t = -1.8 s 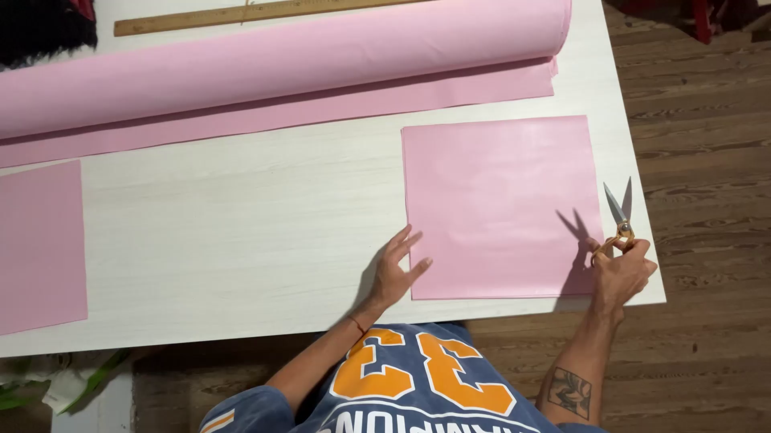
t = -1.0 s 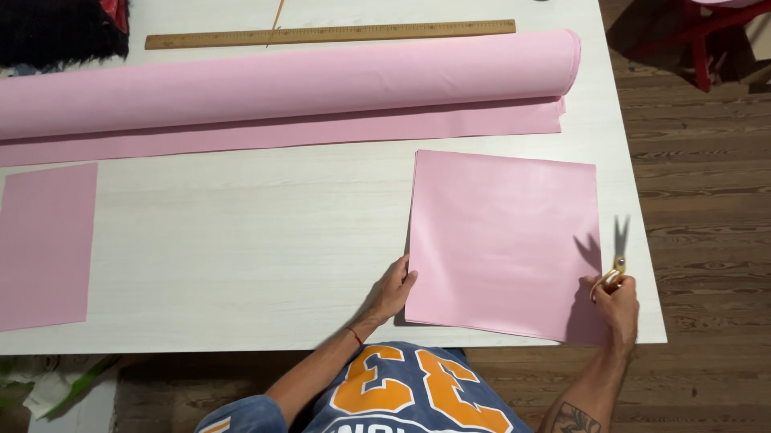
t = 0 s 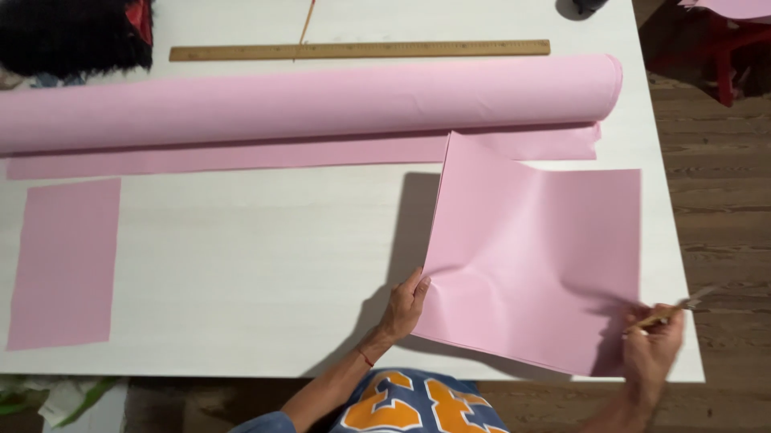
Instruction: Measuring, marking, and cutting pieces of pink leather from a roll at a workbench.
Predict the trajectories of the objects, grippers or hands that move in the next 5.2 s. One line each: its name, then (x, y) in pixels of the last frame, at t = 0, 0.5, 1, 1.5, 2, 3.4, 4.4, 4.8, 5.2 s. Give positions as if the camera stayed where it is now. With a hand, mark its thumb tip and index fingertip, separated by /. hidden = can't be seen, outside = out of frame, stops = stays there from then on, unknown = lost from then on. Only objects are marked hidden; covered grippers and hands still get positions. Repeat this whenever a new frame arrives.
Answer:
stack of square pink leather pieces: (532, 259) (513, 0) outside outside (533, 20) stops
small rectangular pink leather piece: (65, 263) (65, 263) (65, 263) (65, 263) (65, 263) (215, 325) (337, 20) (247, 234) (247, 234)
large roll of pink leather: (283, 108) (283, 108) (283, 108) (283, 108) (283, 108) (283, 108) (283, 108) (411, 133) (409, 155)
gold-handled scissors: (675, 309) (689, 26) outside outside (496, 32) (399, 84) (438, 70) (399, 71) (397, 92)
left hand: (427, 282)/(428, 288) (390, 40)/(394, 28) outside (353, 36)/(340, 17) (301, 136)/(285, 126) (145, 365)/(114, 315) (300, 53)/(282, 14) (305, 104)/(287, 108) (300, 135)/(282, 135)
right hand: (635, 317)/(654, 301) (628, 35)/(666, 24) outside (549, 4)/(560, 4) (470, 69)/(500, 47) (394, 120)/(415, 98) (403, 93)/(430, 89) (389, 101)/(418, 90) (393, 124)/(415, 113)

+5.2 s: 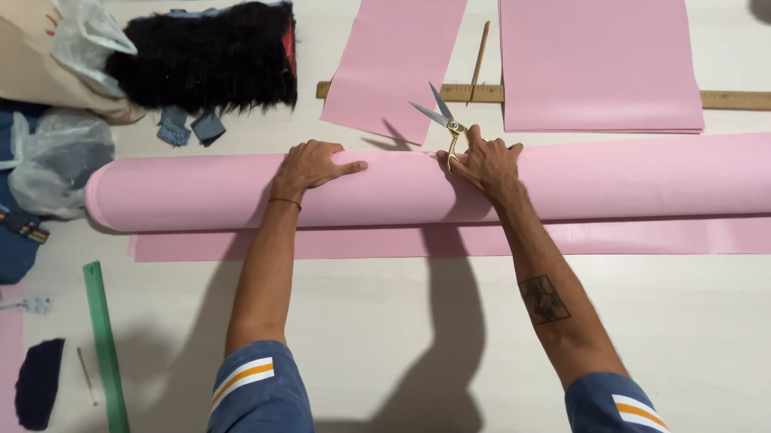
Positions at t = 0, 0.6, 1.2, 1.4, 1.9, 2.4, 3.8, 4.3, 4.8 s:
large roll of pink leather: (470, 185) (470, 304) outside outside outside outside (440, 300) (436, 239) (440, 255)
gold-handled scissors: (454, 126) (462, 232) (455, 348) (451, 371) outside (471, 376) (477, 224) (507, 379) (499, 388)
left hand: (364, 166)/(342, 166) (367, 276)/(345, 265) (354, 412)/(329, 385) (346, 432)/(323, 400) outside outside/(371, 398) (406, 309)/(398, 258) (402, 191)/(382, 157) (435, 239)/(481, 226)
right hand: (450, 156)/(471, 147) (452, 260)/(479, 251) (448, 380)/(471, 369) (442, 405)/(467, 393) outside (463, 402)/(484, 400) (438, 233)/(453, 235) (481, 397)/(491, 387) (475, 405)/(487, 393)

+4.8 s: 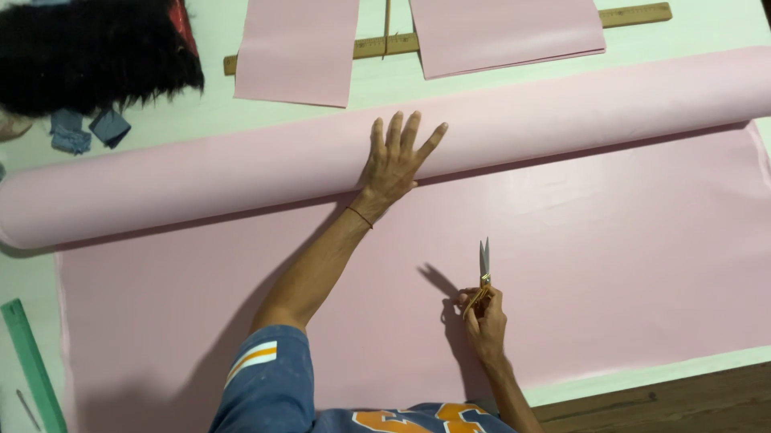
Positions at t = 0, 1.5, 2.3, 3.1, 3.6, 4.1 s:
large roll of pink leather: (404, 142) (407, 151) (328, 242) stops
gold-handled scissors: (484, 280) (492, 310) (469, 318) (455, 322) (444, 323) (429, 340)
green plastic ruler: (36, 379) (36, 379) (92, 415) (95, 369) (80, 398) (69, 355)
thin clear pen: (28, 413) (28, 413) (28, 413) (79, 406) hidden hidden
left hand: (400, 150)/(442, 123) (348, 193)/(333, 165) outside (112, 399)/(90, 396) (83, 408)/(92, 409) (91, 386)/(104, 375)
right hand: (465, 300)/(474, 287) (455, 300)/(464, 276) (490, 280)/(494, 265) (493, 302)/(499, 270) (487, 302)/(494, 276) (443, 314)/(444, 298)

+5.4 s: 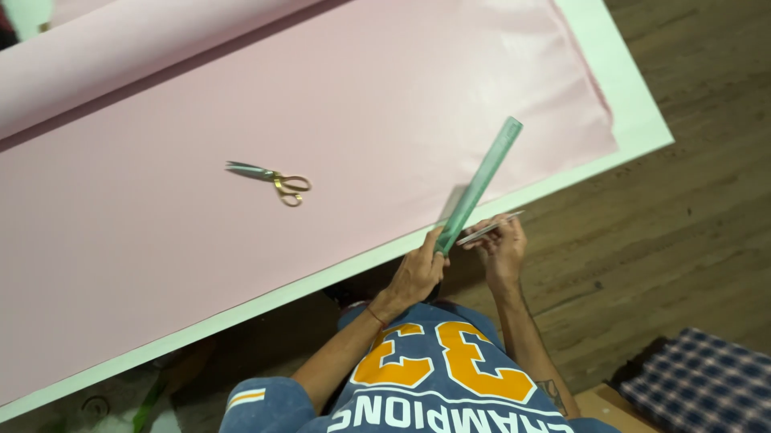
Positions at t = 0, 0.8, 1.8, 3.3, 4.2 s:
green plastic ruler: (478, 186) (531, 132) (546, 128) (533, 133) (532, 138)
thin clear pen: (490, 227) (561, 222) (690, 138) (665, 103) (627, 92)
left hand: (438, 254)/(446, 226) (539, 178)/(525, 137) (547, 171)/(518, 109) (547, 174)/(516, 115) (546, 172)/(519, 118)
right hand: (504, 218)/(496, 221) (534, 237)/(552, 218) (676, 144)/(679, 121) (659, 99)/(659, 83) (624, 85)/(643, 60)

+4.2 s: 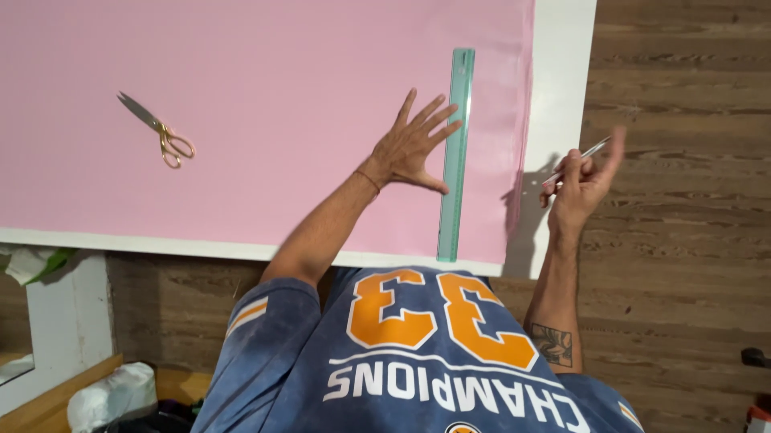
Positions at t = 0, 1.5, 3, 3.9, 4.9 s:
green plastic ruler: (457, 154) (474, 171) (474, 171) (374, 170) (278, 133)
thin clear pen: (578, 160) (511, 98) (507, 102) (562, 231) (307, 252)
left hand: (450, 197)/(460, 124) (473, 194)/(482, 131) (472, 198)/(482, 133) (370, 206)/(372, 133) (258, 177)/(280, 100)
right hand: (583, 149)/(620, 133) (501, 81)/(509, 89) (499, 84)/(508, 93) (556, 206)/(564, 215) (282, 248)/(306, 213)

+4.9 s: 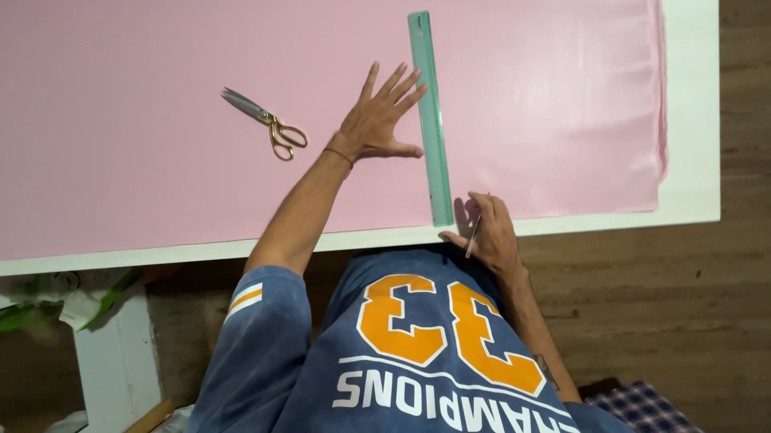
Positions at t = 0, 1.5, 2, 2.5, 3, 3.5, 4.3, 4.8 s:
green plastic ruler: (431, 118) (432, 120) (431, 140) stops
thin clear pen: (475, 232) (509, 219) (481, 85) (456, 93) (454, 86) (454, 85) (459, 85) (534, 160)
left hand: (422, 162)/(427, 87) (430, 166)/(431, 91) (429, 181)/(431, 116) (431, 195)/(430, 129) (432, 188)/(430, 123) (432, 185)/(431, 119) (436, 184)/(434, 119) (429, 181)/(430, 110)
right hand: (441, 235)/(469, 193) (508, 201)/(505, 183) (467, 68)/(477, 69) (443, 75)/(453, 81) (443, 68)/(453, 75) (445, 66)/(453, 75) (450, 66)/(459, 74) (535, 132)/(541, 128)

